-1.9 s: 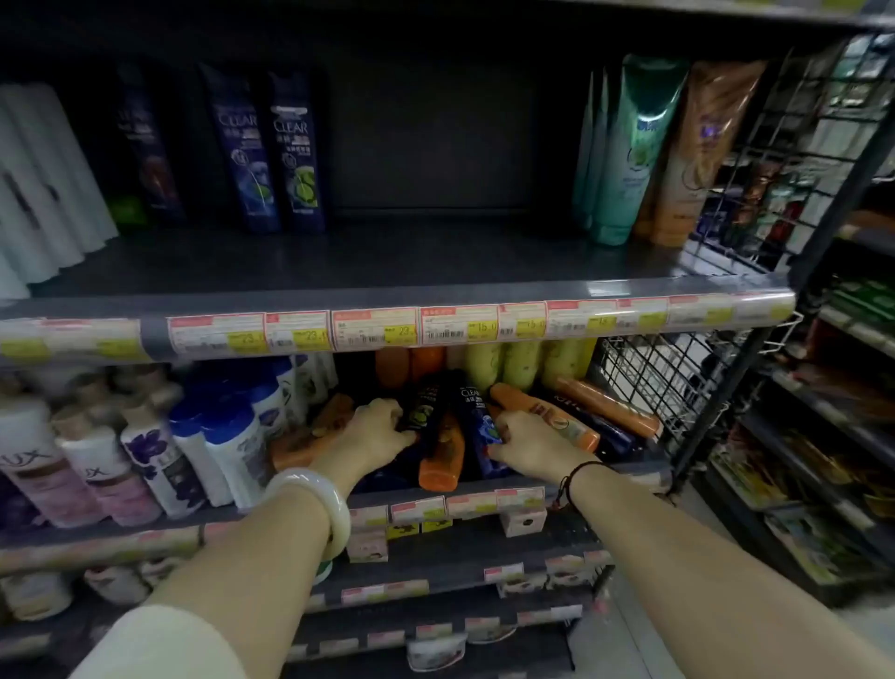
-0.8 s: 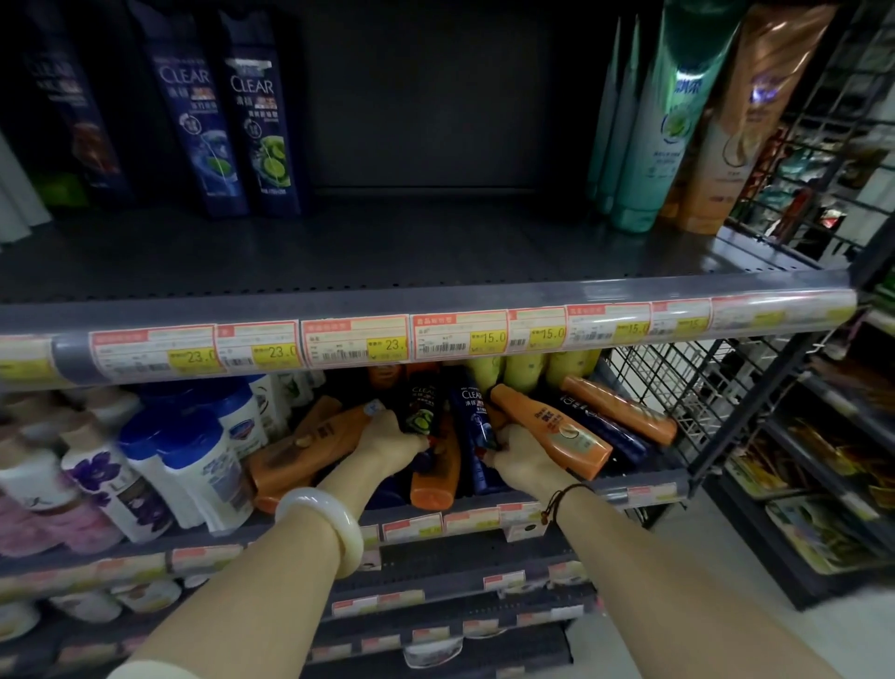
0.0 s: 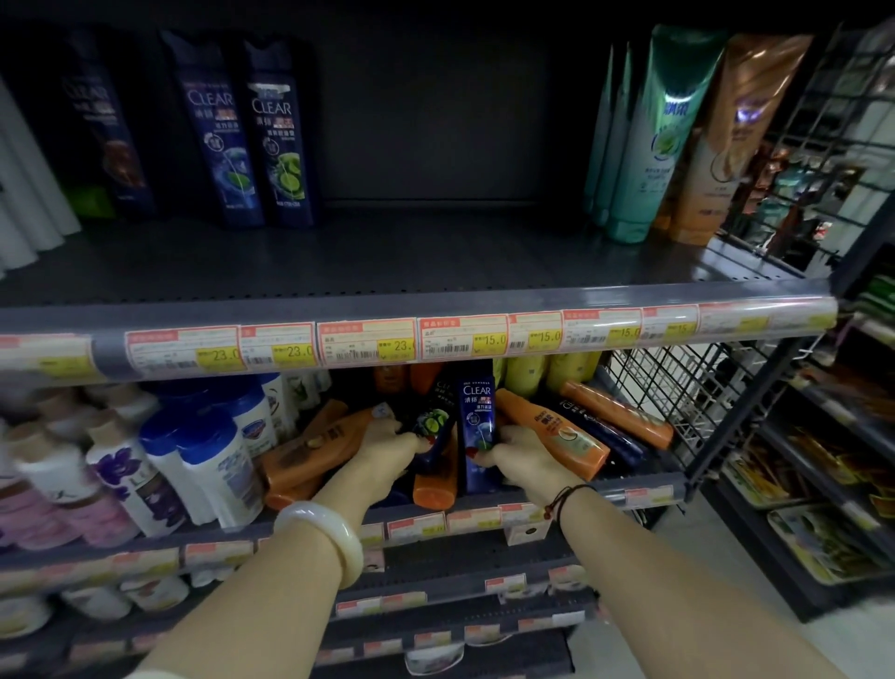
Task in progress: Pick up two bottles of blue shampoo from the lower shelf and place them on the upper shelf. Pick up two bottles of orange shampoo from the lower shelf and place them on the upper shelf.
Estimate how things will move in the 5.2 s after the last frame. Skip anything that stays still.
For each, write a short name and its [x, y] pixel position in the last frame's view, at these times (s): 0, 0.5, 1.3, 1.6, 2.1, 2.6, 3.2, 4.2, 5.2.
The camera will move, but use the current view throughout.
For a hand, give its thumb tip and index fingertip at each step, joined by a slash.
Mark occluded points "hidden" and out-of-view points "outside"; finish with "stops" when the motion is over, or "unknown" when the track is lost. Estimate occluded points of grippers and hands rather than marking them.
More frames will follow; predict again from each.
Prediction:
blue Clear shampoo bottle with lime picture: [436, 417] [440, 448] [405, 497] [383, 483] [327, 282] [253, 144] [274, 166] stops
blue Clear shampoo bottle with blue picture: [478, 424] [491, 452] [476, 470] [467, 476] [437, 304] [360, 155] [352, 163] stops
left hand: [430, 446]/[418, 431] [429, 492]/[436, 460] [401, 569]/[411, 479] [387, 571]/[395, 457] [341, 394]/[337, 279] [285, 258]/[269, 170] [301, 256]/[264, 182] [273, 253]/[261, 221] [472, 469]/[471, 440]
right hand: [471, 461]/[477, 441] [475, 499]/[479, 460] [462, 543]/[454, 452] [457, 554]/[448, 454] [422, 396]/[420, 305] [347, 246]/[360, 175] [338, 241]/[358, 189] [380, 244]/[405, 217] [552, 481]/[559, 458]

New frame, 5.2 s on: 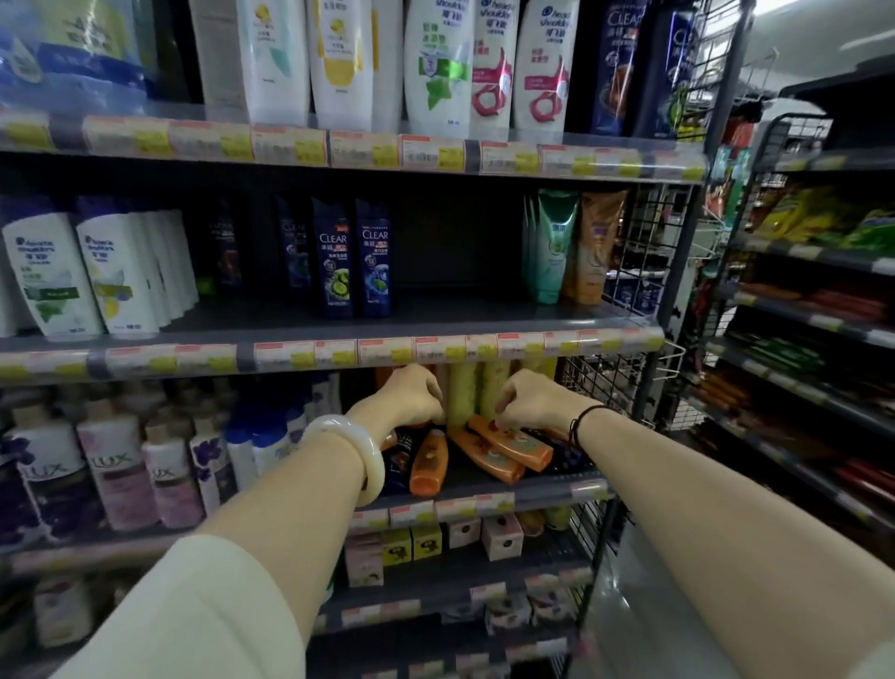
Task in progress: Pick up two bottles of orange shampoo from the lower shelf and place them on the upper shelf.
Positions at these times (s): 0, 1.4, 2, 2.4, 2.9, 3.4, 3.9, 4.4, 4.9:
orange Rejoice shampoo bottle with cap sticker: [429, 463] [429, 463] [441, 461] [441, 458] [452, 436] [454, 438] [454, 388] [464, 274] [463, 261]
orange Rejoice shampoo bottle: [513, 444] [513, 444] [508, 440] [509, 440] [491, 434] [498, 436] [505, 393] [514, 278] [505, 263]
left hand: [446, 418]/[445, 406] [436, 462]/[425, 446] [455, 463]/[425, 458] [452, 459]/[423, 452] [462, 453]/[450, 437] [464, 469]/[451, 430] [461, 422]/[453, 372] [467, 311]/[460, 276] [469, 293]/[451, 257]
right hand: [493, 425]/[499, 418] [526, 441]/[529, 447] [523, 446]/[527, 449] [515, 447]/[522, 445] [494, 458]/[494, 450] [498, 472]/[494, 441] [505, 432]/[496, 386] [509, 319]/[501, 280] [502, 298]/[501, 268]

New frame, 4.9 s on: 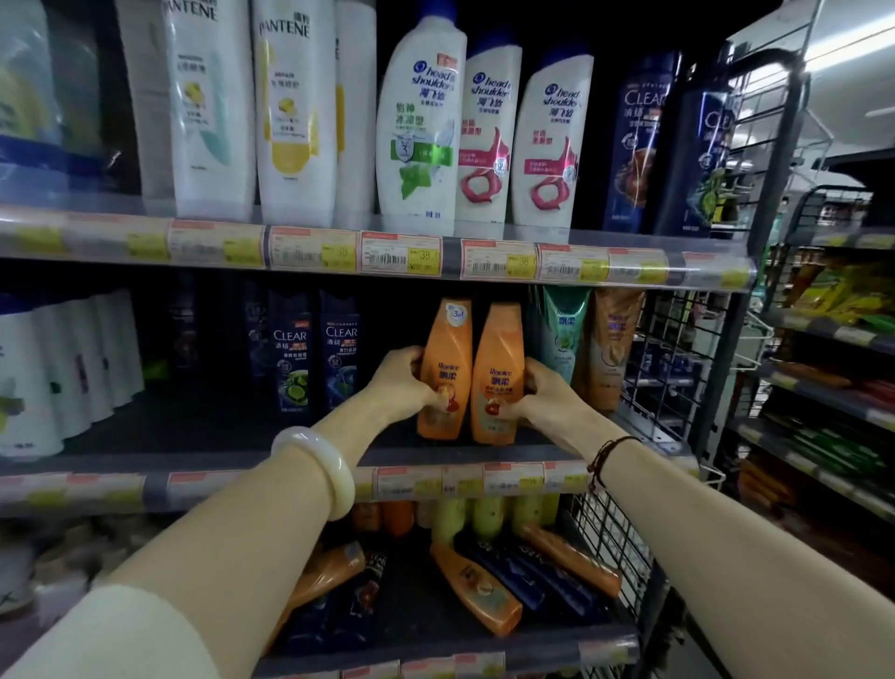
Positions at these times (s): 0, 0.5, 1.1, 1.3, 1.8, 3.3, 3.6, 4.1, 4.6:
orange Rejoice shampoo bottle: [267, 618] [267, 618] [267, 618] [267, 618] [267, 618] [267, 618] [267, 618] [267, 618] [276, 585]
orange Rejoice shampoo bottle with cap sticker: [326, 573] [326, 573] [326, 573] [326, 573] [326, 573] [326, 573] [304, 580] [316, 588] [311, 575]
left hand: [451, 411]/[435, 359] [457, 397]/[439, 354] [435, 406]/[425, 376] [426, 414]/[421, 396] [386, 458]/[390, 426] [265, 605]/[272, 579] [275, 591]/[279, 569] [281, 607]/[286, 577] [281, 624]/[292, 580]
right hand: [494, 416]/[495, 375] [491, 401]/[493, 367] [497, 406]/[506, 393] [505, 409]/[514, 399] [443, 453]/[452, 433] [322, 620]/[335, 611] [322, 612]/[339, 603] [323, 586]/[334, 591] [317, 590]/[324, 597]

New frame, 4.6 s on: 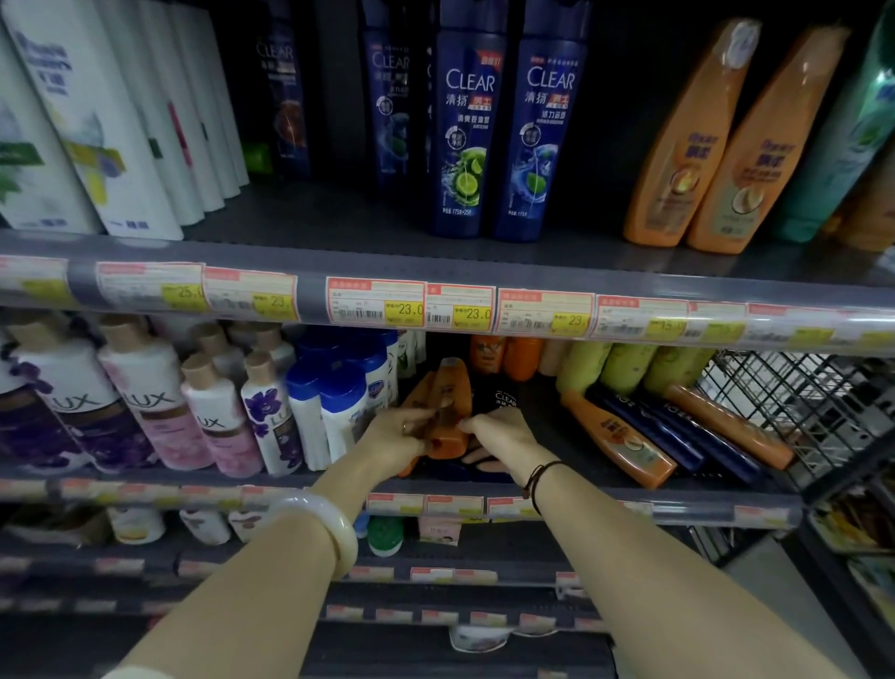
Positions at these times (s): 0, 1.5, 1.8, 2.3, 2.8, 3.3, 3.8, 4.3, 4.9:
orange Rejoice shampoo bottle: [414, 414] [419, 422] [423, 421] [427, 415] [457, 412] [503, 456] [597, 403] [748, 183] [757, 151]
orange Rejoice shampoo bottle with cap sticker: [449, 409] [472, 420] [475, 420] [481, 410] [509, 419] [567, 460] [666, 414] [823, 219] [841, 160]
left hand: [429, 451]/[429, 411] [420, 439]/[416, 427] [429, 440]/[408, 435] [434, 438]/[403, 420] [459, 450]/[452, 418] [492, 517]/[503, 446] [571, 471]/[582, 377] [695, 292]/[699, 203] [729, 237]/[701, 159]
right hand: [461, 424]/[463, 431] [480, 427]/[489, 431] [484, 429]/[492, 432] [484, 430]/[491, 427] [510, 460]/[506, 432] [579, 528]/[557, 457] [680, 491]/[644, 401] [810, 311]/[780, 222] [822, 230]/[809, 176]

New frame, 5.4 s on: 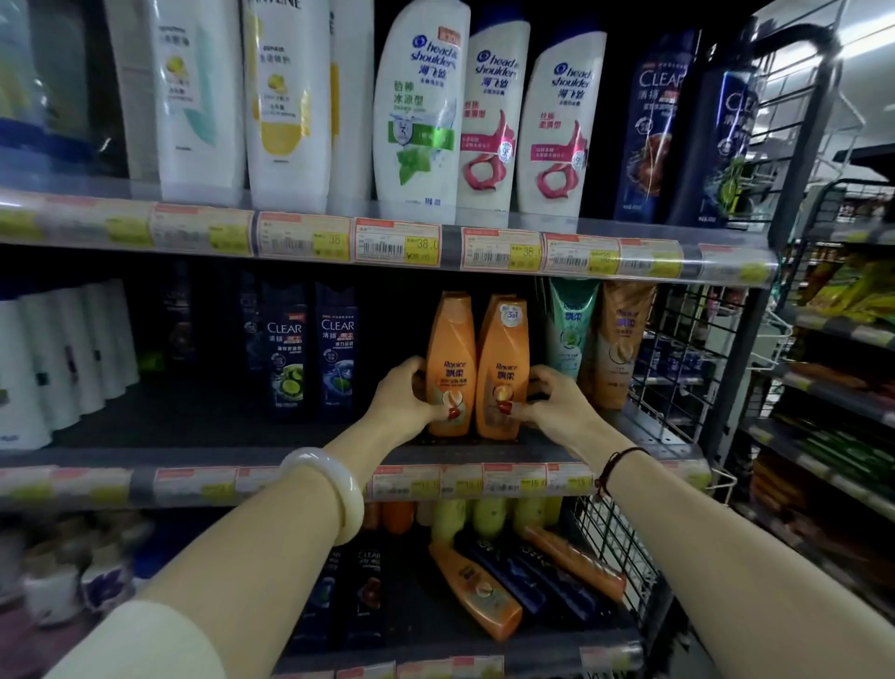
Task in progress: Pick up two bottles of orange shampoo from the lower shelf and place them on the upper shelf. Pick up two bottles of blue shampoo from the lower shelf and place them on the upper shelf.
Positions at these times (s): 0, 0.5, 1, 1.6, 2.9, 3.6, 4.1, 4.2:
left hand: [455, 413]/[438, 373] [433, 428]/[420, 393] [360, 443]/[363, 408] [298, 609]/[311, 592] [313, 613]/[314, 583] [335, 599]/[319, 585] [332, 601]/[318, 569] [331, 611]/[328, 572]
right hand: [501, 409]/[507, 381] [507, 406]/[527, 394] [422, 444]/[435, 414] [365, 625]/[374, 593] [366, 610]/[379, 596] [362, 608]/[384, 592] [359, 605]/[381, 585] [362, 612]/[376, 587]

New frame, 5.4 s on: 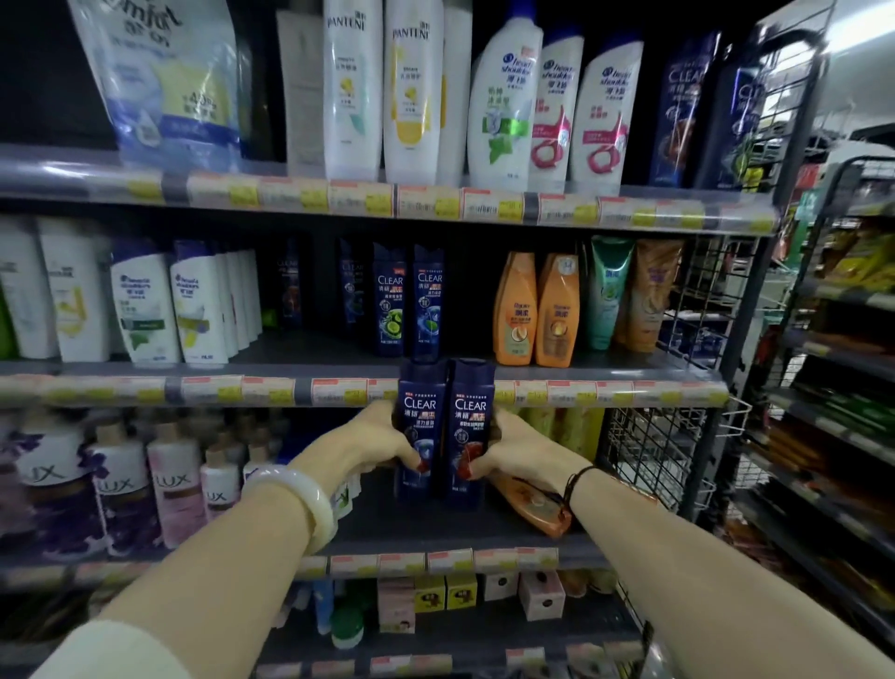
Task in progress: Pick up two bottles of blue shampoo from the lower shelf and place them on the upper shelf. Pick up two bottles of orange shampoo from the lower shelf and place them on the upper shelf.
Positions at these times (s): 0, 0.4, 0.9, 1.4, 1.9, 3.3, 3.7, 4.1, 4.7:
blue Clear shampoo bottle with blue picture: [418, 431] [410, 336] [398, 303] stops
blue Clear shampoo bottle with red picture: [468, 433] [461, 339] [443, 302] [438, 306] stops
orange Rejoice shampoo bottle: [596, 472] [596, 472] [596, 472] [596, 472] [596, 472] [596, 472] [596, 472] [612, 479] [610, 485]
left hand: [420, 473]/[427, 426] [413, 376]/[409, 326] [405, 333]/[389, 293] [398, 338]/[381, 315] [394, 347]/[383, 326] [498, 531]/[499, 508] [537, 504]/[535, 488] [545, 502]/[538, 490] [545, 505]/[513, 490]
right hand: [467, 477]/[459, 420] [455, 380]/[457, 330] [439, 336]/[446, 299] [433, 343]/[442, 318] [449, 346]/[457, 333] [552, 532]/[550, 523] [587, 497]/[588, 490] [622, 483]/[623, 484] [633, 487]/[636, 490]

